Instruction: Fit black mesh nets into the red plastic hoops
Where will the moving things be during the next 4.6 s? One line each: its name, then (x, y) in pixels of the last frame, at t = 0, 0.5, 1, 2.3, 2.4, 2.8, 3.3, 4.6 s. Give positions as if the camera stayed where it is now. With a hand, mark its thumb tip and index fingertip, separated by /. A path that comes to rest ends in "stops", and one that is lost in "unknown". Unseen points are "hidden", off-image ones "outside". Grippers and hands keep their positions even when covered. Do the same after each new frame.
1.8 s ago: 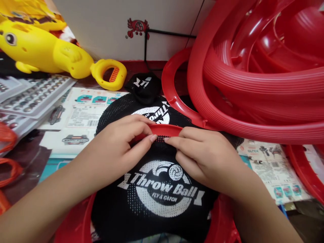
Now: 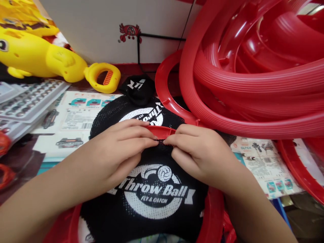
red plastic hoop: (160, 132) (161, 132) (154, 130) (155, 131) (154, 130) (155, 131) (156, 131) (148, 136)
black mesh net with Throw Ball logo: (151, 190) (151, 191) (148, 192) (145, 193) (146, 191) (145, 192) (146, 192) (134, 204)
left hand: (140, 148)/(157, 146) (144, 147)/(160, 146) (140, 144)/(150, 138) (148, 137)/(147, 142) (148, 137)/(147, 141) (149, 136)/(147, 140) (147, 139)/(147, 140) (138, 135)/(145, 126)
right hand: (173, 144)/(166, 146) (171, 145)/(171, 150) (167, 153)/(163, 136) (165, 142)/(156, 142) (165, 142)/(157, 142) (163, 141)/(159, 141) (160, 144)/(160, 144) (158, 156)/(148, 153)

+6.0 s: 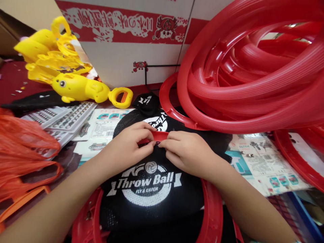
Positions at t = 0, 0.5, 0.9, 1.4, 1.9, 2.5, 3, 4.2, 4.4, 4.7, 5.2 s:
black mesh net with Throw Ball logo: (149, 187) (145, 186) (144, 186) (144, 186) (145, 186) (145, 187) (141, 183) (143, 181) stops
left hand: (154, 142)/(154, 146) (144, 141)/(145, 141) (153, 140)/(157, 140) (153, 140)/(153, 144) (154, 139)/(152, 145) (155, 142)/(155, 144) (142, 135)/(143, 129) (148, 139)/(150, 141) (148, 139)/(148, 142) (147, 135)/(145, 139) (148, 134)/(146, 137)
right hand: (167, 148)/(162, 148) (162, 149)/(156, 147) (167, 148)/(162, 149) (168, 145)/(163, 146) (168, 144)/(164, 145) (168, 146)/(163, 145) (167, 144)/(173, 147) (159, 160)/(150, 147) (157, 154)/(151, 150) (162, 150)/(152, 144) (162, 148)/(154, 140)

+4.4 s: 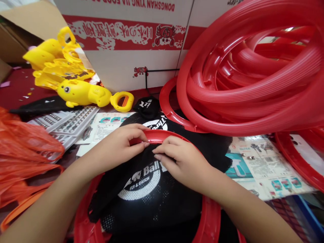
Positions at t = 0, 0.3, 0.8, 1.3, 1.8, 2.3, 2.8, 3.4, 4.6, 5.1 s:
red plastic hoop: (158, 136) (158, 135) (159, 135) (159, 135) (158, 135) (158, 135) (160, 134) (163, 135) (165, 136) (166, 132)
left hand: (148, 142)/(148, 145) (147, 138)/(146, 142) (148, 137)/(147, 140) (147, 136)/(146, 140) (148, 138)/(147, 140) (148, 138)/(147, 141) (150, 141)/(154, 141) (151, 146)/(162, 146) (153, 148)/(165, 142) (145, 138)/(150, 130)
right hand: (157, 157)/(151, 153) (162, 152)/(152, 147) (161, 151)/(154, 143) (162, 152)/(153, 141) (163, 150)/(155, 142) (162, 149)/(154, 141) (168, 145)/(162, 142) (171, 144)/(164, 145) (172, 144)/(168, 144) (167, 160)/(180, 162)

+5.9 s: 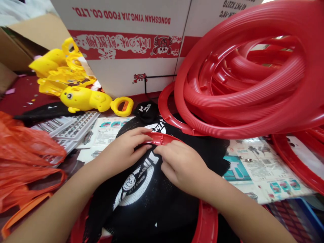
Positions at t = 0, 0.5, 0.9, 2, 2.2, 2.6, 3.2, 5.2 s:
red plastic hoop: (161, 138) (159, 139) (159, 138) (161, 139) (161, 139) (162, 139) (163, 139) (173, 139)
black mesh net with Throw Ball logo: (139, 187) (140, 187) (141, 187) (142, 188) (142, 188) (143, 187) (144, 188) (138, 180)
left hand: (151, 145)/(154, 142) (148, 142)/(145, 146) (148, 141)/(147, 144) (152, 147)/(157, 144) (152, 148)/(157, 144) (152, 147)/(161, 144) (154, 147)/(164, 144) (151, 145)/(161, 129)
right hand: (164, 157)/(156, 155) (162, 154)/(157, 149) (161, 153)/(157, 146) (170, 149)/(164, 149) (170, 148)/(165, 150) (169, 145)/(166, 148) (172, 144)/(169, 149) unknown

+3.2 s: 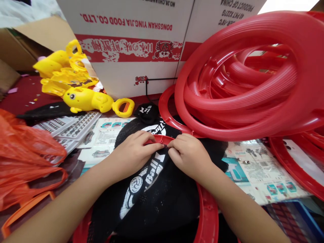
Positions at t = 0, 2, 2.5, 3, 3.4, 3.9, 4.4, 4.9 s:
red plastic hoop: (163, 140) (173, 140) (172, 143) (166, 144) (161, 142) stops
black mesh net with Throw Ball logo: (144, 188) (138, 180) (134, 183) (134, 193) (135, 198) (134, 200) (136, 198) (137, 198)
left hand: (154, 148)/(163, 145) (151, 146)/(161, 131) (155, 142)/(161, 134) (147, 140)/(153, 143) (147, 149)/(151, 149) (150, 149)/(152, 147) (151, 144)/(148, 147) (150, 141)/(147, 144)

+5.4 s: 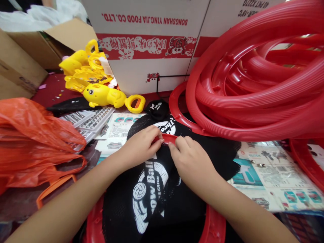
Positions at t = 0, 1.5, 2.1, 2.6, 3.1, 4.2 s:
red plastic hoop: (169, 138) (162, 136) (169, 139) stops
left hand: (162, 139)/(161, 141) (161, 146)/(169, 146) (162, 146)/(167, 145) (154, 143)/(159, 134) (149, 146)/(153, 130) (157, 136)/(155, 140)
right hand: (177, 151)/(173, 149) (173, 153)/(167, 143) (175, 150)/(169, 143) (171, 161)/(181, 163) (170, 164)/(175, 170) (172, 152)/(162, 144)

